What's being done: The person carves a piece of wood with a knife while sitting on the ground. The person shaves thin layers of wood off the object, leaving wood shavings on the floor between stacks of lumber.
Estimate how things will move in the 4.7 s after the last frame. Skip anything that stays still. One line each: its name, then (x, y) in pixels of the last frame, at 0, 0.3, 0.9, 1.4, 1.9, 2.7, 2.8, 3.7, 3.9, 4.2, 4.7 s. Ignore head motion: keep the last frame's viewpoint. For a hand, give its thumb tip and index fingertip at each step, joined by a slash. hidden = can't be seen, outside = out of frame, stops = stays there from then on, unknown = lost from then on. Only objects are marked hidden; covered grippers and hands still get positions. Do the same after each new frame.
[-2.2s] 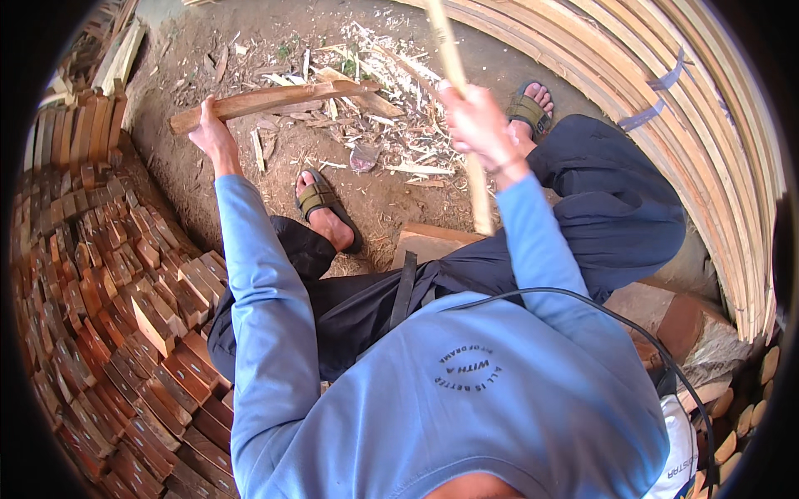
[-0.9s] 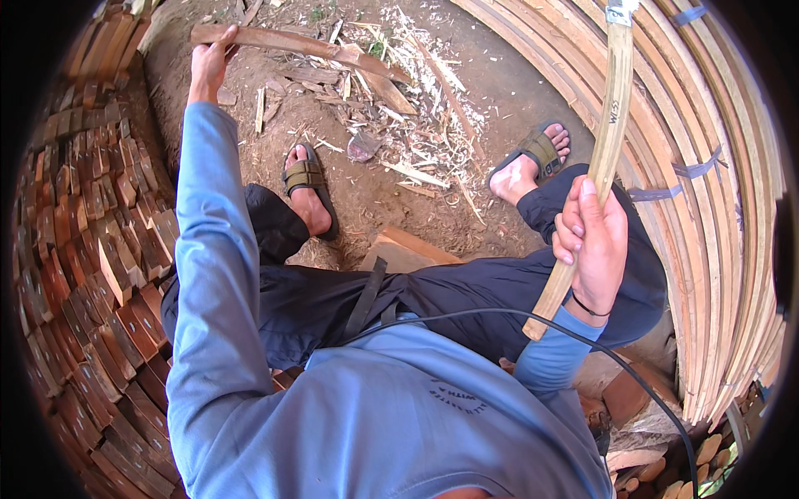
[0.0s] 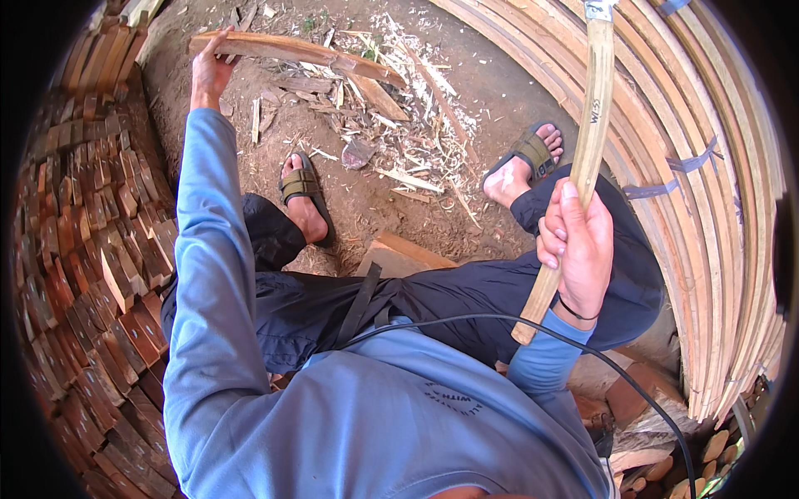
curved brown wood piece: (297, 50) (301, 43) (351, 26) (352, 56) (343, 79) (341, 58) (318, 27) (276, 71) (279, 68) (272, 80) (282, 75)
long wooden-handled knife: (592, 135) (594, 133) (599, 130) (595, 131) (591, 137) (582, 126) (578, 140) (533, 145) (517, 144) (511, 147) (436, 144)
left hand: (223, 34)/(223, 29) (235, 20)/(237, 17) outside outside outside outside outside (210, 63)/(206, 67) (214, 68)/(213, 70) (203, 88)/(206, 86) (214, 76)/(213, 75)

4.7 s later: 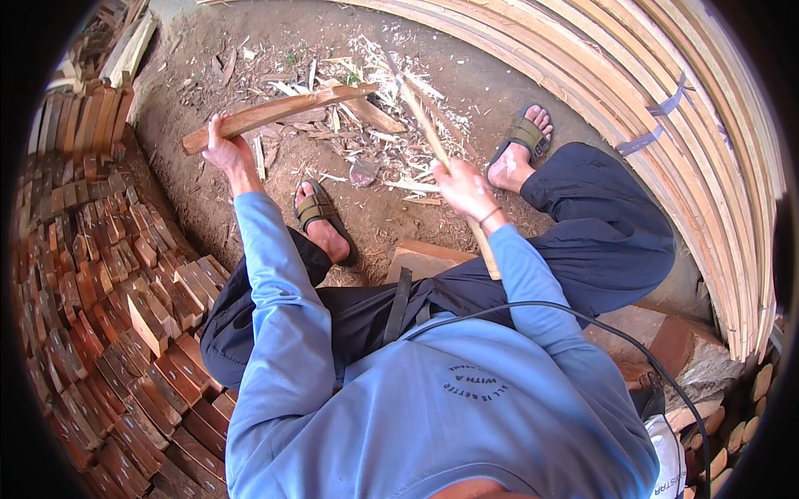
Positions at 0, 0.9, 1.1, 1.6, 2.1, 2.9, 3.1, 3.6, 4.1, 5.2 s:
curved brown wood piece: (280, 109) (277, 111) (274, 114) (277, 112) (276, 111) (279, 113) (274, 111) (275, 100) (274, 94) (246, 102)
long wooden-handled knife: (436, 145) (404, 152) (399, 128) (411, 145) (400, 124) (412, 138) (405, 125) (411, 118) (404, 142) (429, 102)
left hand: (216, 118)/(214, 118) (220, 115)/(216, 122) (219, 120)/(219, 125) (221, 119)/(219, 124) (219, 116)/(220, 122) (225, 119)/(221, 123) (230, 115)/(219, 121) (238, 100)/(221, 106) (245, 91)/(225, 96) (213, 92)/(195, 98)
right hand: (438, 168)/(446, 183) (409, 162)/(417, 170) (406, 155)/(415, 162) (415, 160)/(421, 168) (408, 153)/(415, 161) (417, 157)/(425, 165) (416, 148)/(422, 155) (414, 138)/(422, 156) (409, 148)/(412, 172) (430, 116)/(437, 139)

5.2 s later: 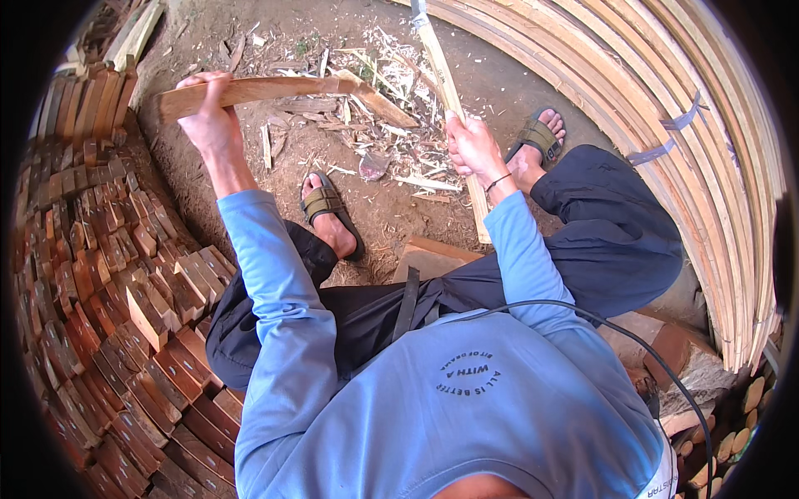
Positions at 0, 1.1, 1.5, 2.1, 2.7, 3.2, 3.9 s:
curved brown wood piece: (260, 89) (257, 103) (258, 105) (256, 104) stops
long wooden-handled knife: (449, 100) (407, 132) (400, 158) (403, 159) (417, 115) (398, 149) (403, 154)
left hand: (225, 76)/(206, 81) (220, 85)/(210, 94) (223, 88)/(208, 95) (219, 87)/(205, 96) (211, 94)/(203, 102) (202, 105)/(199, 110) (214, 92)/(204, 99)
right hand: (449, 115)/(455, 138) (411, 159)/(421, 173) (410, 173)/(420, 189) (410, 177)/(418, 192) (415, 142)/(423, 162) (408, 169)/(415, 178) (415, 172)/(421, 182)

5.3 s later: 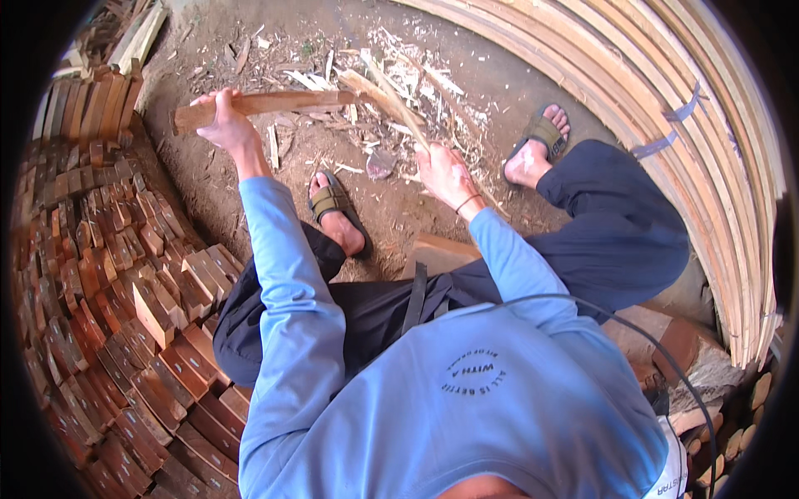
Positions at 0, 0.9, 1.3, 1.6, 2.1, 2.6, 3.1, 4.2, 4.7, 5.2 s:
long wooden-handled knife: (413, 127) (413, 147) (416, 123) (408, 146) (421, 106) (407, 119) (430, 107) (413, 124) (410, 146) (419, 111)
left hand: (226, 90)/(215, 99) (230, 85)/(216, 93) (221, 95)/(207, 103) (220, 95)/(207, 102) (216, 107)/(204, 112) (217, 103)/(205, 109) (223, 96)/(213, 99) (226, 90)/(214, 97) (231, 87)/(218, 93) (232, 89)/(217, 95)
right hand: (418, 149)/(428, 164) (419, 164)/(428, 173) (418, 141)/(424, 163) (416, 158)/(426, 171) (415, 131)/(427, 153) (413, 148)/(418, 163) (435, 124)/(440, 148) (422, 150)/(429, 167) (419, 162)/(430, 178) (418, 141)/(427, 159)

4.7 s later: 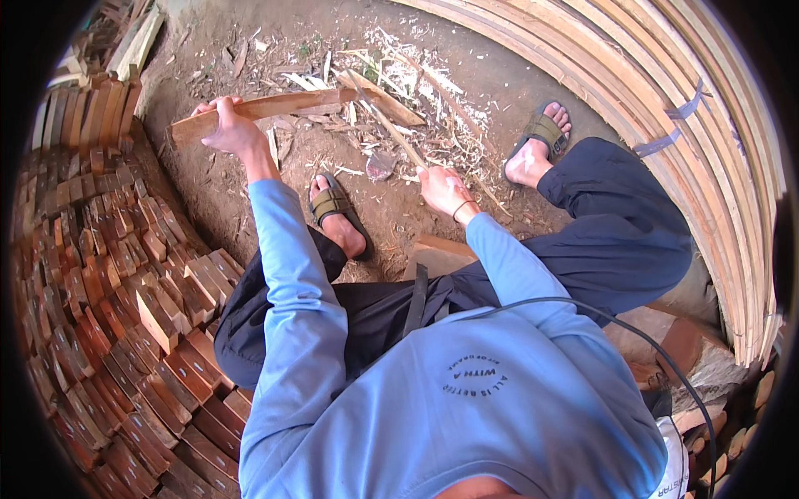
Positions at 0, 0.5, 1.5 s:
long wooden-handled knife: (407, 148) (415, 114) (413, 124)
right hand: (417, 165)/(428, 180) (414, 144)/(425, 162) (420, 151)/(429, 164)

